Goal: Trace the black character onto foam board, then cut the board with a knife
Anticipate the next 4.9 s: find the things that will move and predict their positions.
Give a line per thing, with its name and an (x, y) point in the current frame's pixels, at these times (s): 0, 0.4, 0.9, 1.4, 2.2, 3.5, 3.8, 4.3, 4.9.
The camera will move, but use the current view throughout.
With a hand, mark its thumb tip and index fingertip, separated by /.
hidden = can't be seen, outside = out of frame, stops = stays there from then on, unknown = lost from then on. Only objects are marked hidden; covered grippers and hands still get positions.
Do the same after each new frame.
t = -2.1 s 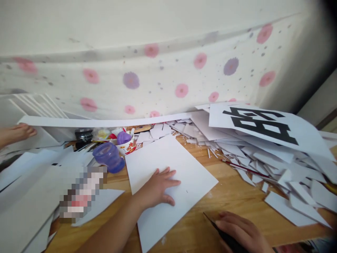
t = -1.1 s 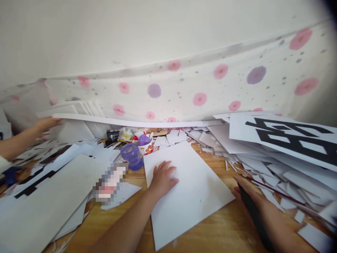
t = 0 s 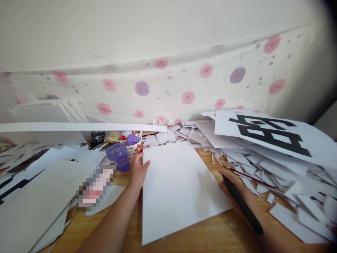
white square foam board: (179, 184) (175, 179) (166, 148) (169, 128) (168, 131) (171, 130) (170, 132) (162, 133) (178, 133)
black utility knife: (241, 201) (251, 201) (225, 191) stops
left hand: (149, 159)/(146, 154) (148, 163)/(148, 158) (138, 145)/(137, 139) (115, 161)/(139, 143) (170, 158)/(167, 150) (176, 163)/(180, 175) (176, 163)/(181, 175) (174, 162)/(172, 156) (181, 168)/(177, 158)
right hand: (220, 183)/(219, 172) (231, 183)/(228, 168) (222, 161)/(217, 153) (206, 149)/(202, 146) (201, 167)/(198, 156) (198, 166)/(194, 155) (204, 160)/(195, 157) (199, 164)/(197, 159) (201, 158)/(196, 159)

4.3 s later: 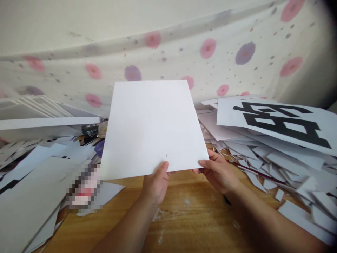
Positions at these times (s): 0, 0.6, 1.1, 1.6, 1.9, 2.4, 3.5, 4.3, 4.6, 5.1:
white square foam board: (154, 126) (174, 125) (163, 129) (167, 166) (164, 188) (178, 175) stops
black utility knife: (226, 199) (226, 199) (224, 179) (258, 196) (281, 218) (299, 220) (183, 218) (183, 231) (185, 237) (195, 250)
left hand: (168, 160)/(167, 153) (177, 166)/(173, 154) (155, 151)/(151, 145) (151, 184)/(150, 178) (141, 202)/(139, 194) (153, 201)/(142, 216) outside/(166, 223) outside/(163, 224) outside/(164, 223) outside/(164, 222)
right hand: (199, 161)/(196, 155) (201, 154)/(195, 155) (214, 174)/(213, 157) (255, 193)/(240, 176) (280, 202)/(258, 190) (274, 213)/(269, 191) (169, 212)/(161, 198) (172, 222)/(160, 206) (174, 226)/(161, 208) (183, 238)/(167, 218)

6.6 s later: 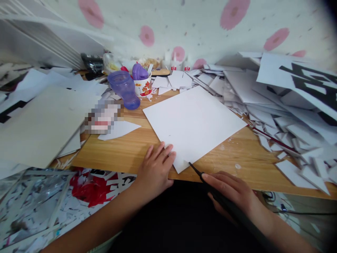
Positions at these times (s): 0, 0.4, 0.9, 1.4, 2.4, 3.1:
white square foam board: (192, 123) (192, 123) (191, 123) (192, 128) (188, 137) (191, 131)
black utility knife: (229, 205) (247, 208) (257, 170) (269, 152) (300, 159) (272, 189)
left hand: (168, 175)/(175, 154) (177, 180)/(177, 150) (158, 117)/(155, 108) (149, 127)/(144, 122) (165, 170)/(163, 166) (207, 179)/(212, 160)
right hand: (215, 193)/(202, 175) (225, 196)/(219, 178) (237, 165)/(229, 149) (249, 145)/(240, 135) (265, 145)/(266, 134) (239, 173)/(238, 161)

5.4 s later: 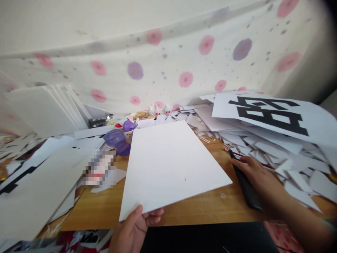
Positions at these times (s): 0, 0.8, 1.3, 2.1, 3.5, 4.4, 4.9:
white square foam board: (168, 164) (184, 139) (181, 132) (168, 115) (177, 114) (173, 110) (165, 114)
black utility knife: (244, 181) (233, 183) (226, 185) stops
left hand: (145, 204)/(153, 196) (155, 169)/(151, 155) (164, 165)/(160, 152) (155, 144)/(150, 136) (159, 148)/(155, 139) (154, 147)/(153, 137) (166, 154)/(170, 145)
right hand: (245, 172)/(231, 160) (218, 186)/(213, 179) (220, 171)/(218, 164) (199, 144)/(198, 140) (205, 155)/(202, 148) (205, 151)/(199, 142) (197, 156)/(195, 151)

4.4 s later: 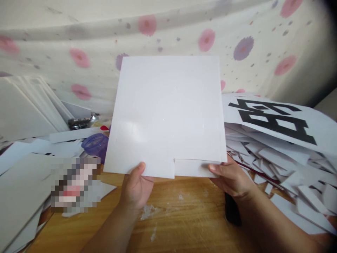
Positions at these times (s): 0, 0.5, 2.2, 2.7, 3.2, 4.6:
white square foam board: (168, 112) (159, 117) (148, 122) (168, 114) (175, 121) (164, 129)
left hand: (144, 161)/(143, 146) (159, 170)/(164, 156) unknown
right hand: (209, 167)/(201, 155) (199, 173)/(195, 165) (193, 162)/(190, 150) (209, 156)/(201, 149) (191, 167)/(189, 167) (198, 158)/(200, 149)

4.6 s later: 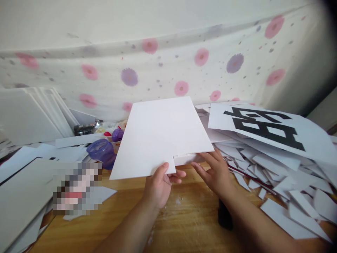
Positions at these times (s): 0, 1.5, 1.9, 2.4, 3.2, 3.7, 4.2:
white square foam board: (162, 136) (166, 130) (165, 127) (163, 124) (178, 127) (174, 123) (167, 124)
small rectangular foam strip: (191, 158) (191, 161) (190, 166) (192, 172) (193, 197) stops
left hand: (172, 162)/(176, 162) (172, 162)/(171, 152) (169, 161)/(175, 158) (165, 159)/(171, 156) (176, 165)/(179, 158) (170, 162)/(175, 162) (176, 165)/(177, 158)
right hand: (193, 163)/(195, 154) (194, 163)/(192, 161) (194, 166)/(192, 165) (197, 172)/(193, 171) (196, 164)/(194, 156) (209, 168)/(193, 163) (202, 157)/(199, 164)

